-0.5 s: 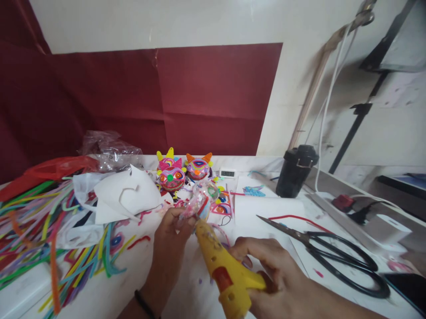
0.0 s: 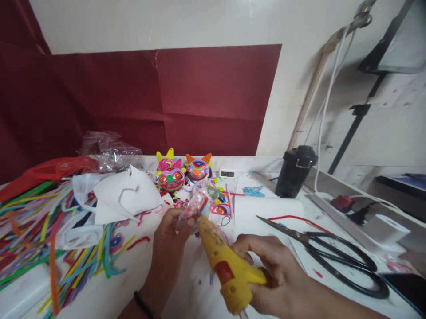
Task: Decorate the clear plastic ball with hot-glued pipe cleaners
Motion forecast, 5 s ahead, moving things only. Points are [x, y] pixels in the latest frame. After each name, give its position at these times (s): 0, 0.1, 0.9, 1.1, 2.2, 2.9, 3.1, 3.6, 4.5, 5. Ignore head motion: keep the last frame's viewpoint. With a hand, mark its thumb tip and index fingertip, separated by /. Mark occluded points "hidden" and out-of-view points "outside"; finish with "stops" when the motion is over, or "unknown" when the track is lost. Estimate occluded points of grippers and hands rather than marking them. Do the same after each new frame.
yellow hot glue gun: [225, 265] [224, 270] [225, 265] [227, 262] [240, 242] [246, 245] [252, 246] [270, 255] [268, 266] [271, 266]
clear plastic ball with colorful pipe cleaner rings: [196, 207] [196, 208] [198, 205] [202, 200] [217, 194] [218, 197] [219, 203] [220, 219] stops
left hand: [193, 217]/[190, 217] [194, 217]/[190, 217] [195, 216]/[191, 217] [199, 210]/[194, 211] [214, 200]/[211, 200] [216, 203]/[210, 202] [215, 204]/[211, 203] [214, 218]/[211, 221] [216, 223]/[215, 227] [217, 225]/[215, 229]
right hand: [242, 290]/[237, 275] [243, 291]/[238, 278] [242, 289]/[238, 273] [243, 284]/[238, 266] [244, 261]/[248, 250] [247, 265]/[249, 248] [253, 270]/[250, 246] [268, 267]/[263, 262] [266, 273]/[265, 277] [269, 274]/[269, 278]

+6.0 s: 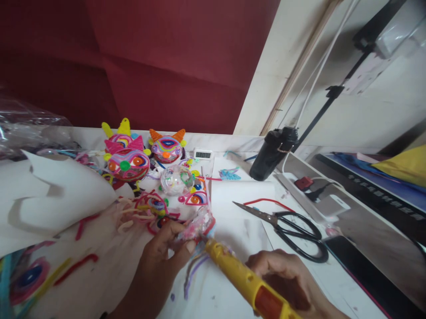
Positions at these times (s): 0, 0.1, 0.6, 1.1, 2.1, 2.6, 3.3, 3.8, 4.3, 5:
yellow hot glue gun: [256, 287] [256, 287] [261, 282] [258, 290] [264, 284] [260, 289] [269, 287] [264, 293] [271, 292] [275, 295]
right hand: outside/[256, 298] outside/[256, 297] [259, 308]/[259, 294] outside/[260, 303] [263, 313]/[262, 296] [266, 318]/[263, 303] [270, 307]/[268, 298] outside/[266, 306] outside/[268, 302] [267, 302]/[266, 285]

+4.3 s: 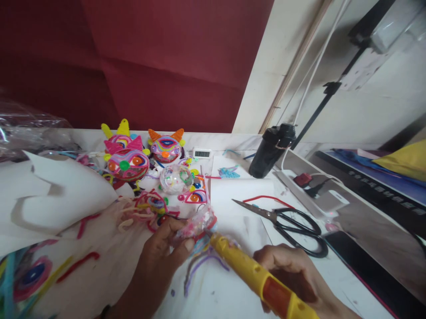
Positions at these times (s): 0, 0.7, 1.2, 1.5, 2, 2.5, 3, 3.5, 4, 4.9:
yellow hot glue gun: [265, 282] [268, 281] [240, 253] [236, 261] stops
clear plastic ball with colorful pipe cleaner rings: [199, 228] [196, 228] [187, 214] [187, 217] [191, 220] [198, 235] [199, 239] [198, 245] [195, 246] [198, 250]
purple pipe cleaner: [202, 255] [202, 255] [202, 255] [190, 281] [215, 274] [216, 245] [217, 242] [210, 248] [206, 247] [211, 246]
left hand: [191, 237]/[190, 234] [188, 232]/[184, 229] [178, 221]/[172, 219] [181, 223]/[175, 218] [183, 228]/[180, 231] [192, 238]/[188, 245] [195, 238]/[191, 241] [194, 243]/[187, 244] [187, 243]/[178, 242] [187, 248]/[180, 244]
right hand: [270, 316]/[266, 296] [265, 295]/[264, 279] [252, 259]/[243, 247] [204, 279]/[194, 281] [223, 266]/[223, 271] [233, 237]/[224, 245] [232, 243]/[221, 243] [222, 245]/[219, 245] [226, 244]/[212, 246] [213, 248]/[224, 235]

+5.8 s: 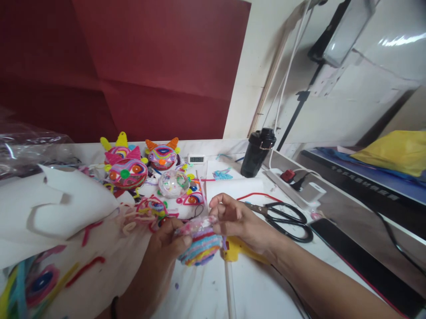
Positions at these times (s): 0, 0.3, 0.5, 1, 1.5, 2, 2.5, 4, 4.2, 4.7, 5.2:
clear plastic ball with colorful pipe cleaner rings: [200, 240] [199, 241] [199, 241] [201, 241] [201, 242] [201, 243] [202, 235] [207, 247] stops
purple pipe cleaner: [209, 231] [209, 230] [209, 229] [211, 230] [209, 231] [210, 234] [213, 216] [217, 225] [219, 224] [216, 224] [216, 227]
left hand: [190, 235]/[184, 237] [185, 229]/[181, 237] [189, 229]/[184, 237] [193, 230]/[189, 236] [194, 234]/[191, 236] [193, 236]/[188, 236] [187, 221]/[182, 224] unknown
right hand: [212, 231]/[212, 209] [214, 231]/[213, 209] [214, 230]/[213, 207] [214, 231]/[214, 207] [213, 232]/[213, 208] [213, 237]/[215, 211] [211, 218]/[204, 195] [215, 226]/[204, 200] [217, 227]/[206, 201] [217, 228]/[205, 203] [217, 230]/[205, 204]

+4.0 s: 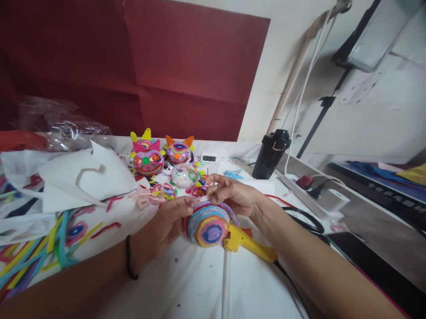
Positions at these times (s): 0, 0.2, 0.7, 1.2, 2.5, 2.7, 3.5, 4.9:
clear plastic ball with colorful pipe cleaner rings: [207, 223] [210, 222] [208, 222] [209, 222] [212, 231] [212, 229] [211, 226] [192, 200]
purple pipe cleaner: [218, 206] [220, 204] [217, 203] [217, 205] [212, 215] [212, 215] [204, 208] [207, 229]
right hand: [216, 205]/[209, 183] [218, 205]/[210, 183] [218, 206]/[209, 184] [217, 208]/[209, 185] [222, 214]/[206, 189] [222, 213]/[206, 188] [214, 204]/[204, 190] [240, 226]/[235, 229]

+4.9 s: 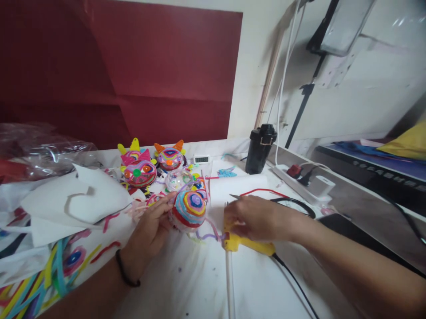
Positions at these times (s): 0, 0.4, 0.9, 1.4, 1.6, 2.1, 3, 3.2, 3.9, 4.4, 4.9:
yellow hot glue gun: [234, 240] [231, 232] [231, 232] [233, 231] [234, 229] [232, 235] [217, 249] [218, 250] [221, 251] stops
clear plastic ball with colorful pipe cleaner rings: [188, 209] [188, 211] [188, 213] [190, 210] [189, 211] [192, 215] [194, 218] [194, 218] [193, 215] [194, 214] [188, 213]
purple pipe cleaner: [206, 236] [178, 205] [182, 203] [182, 201] [182, 201] [187, 206] [194, 206] [194, 206] [193, 203] [194, 203] [183, 206]
left hand: [177, 204]/[179, 191] [180, 206]/[181, 194] [182, 209]/[183, 196] [183, 209]/[182, 196] [182, 210]/[183, 197] [185, 214]/[187, 198] [186, 221]/[193, 202] [186, 222]/[194, 203] [188, 219]/[193, 200] [188, 217]/[191, 199] [182, 216]/[186, 194]
right hand: [237, 227]/[233, 231] [245, 245]/[232, 222] [248, 242]/[241, 232] [253, 243]/[243, 231] [255, 241]/[242, 227] [248, 259]/[240, 244] [233, 268]/[229, 262] [232, 268]/[229, 259] [236, 276]/[231, 260] [233, 279]/[230, 261] [236, 283]/[232, 264]

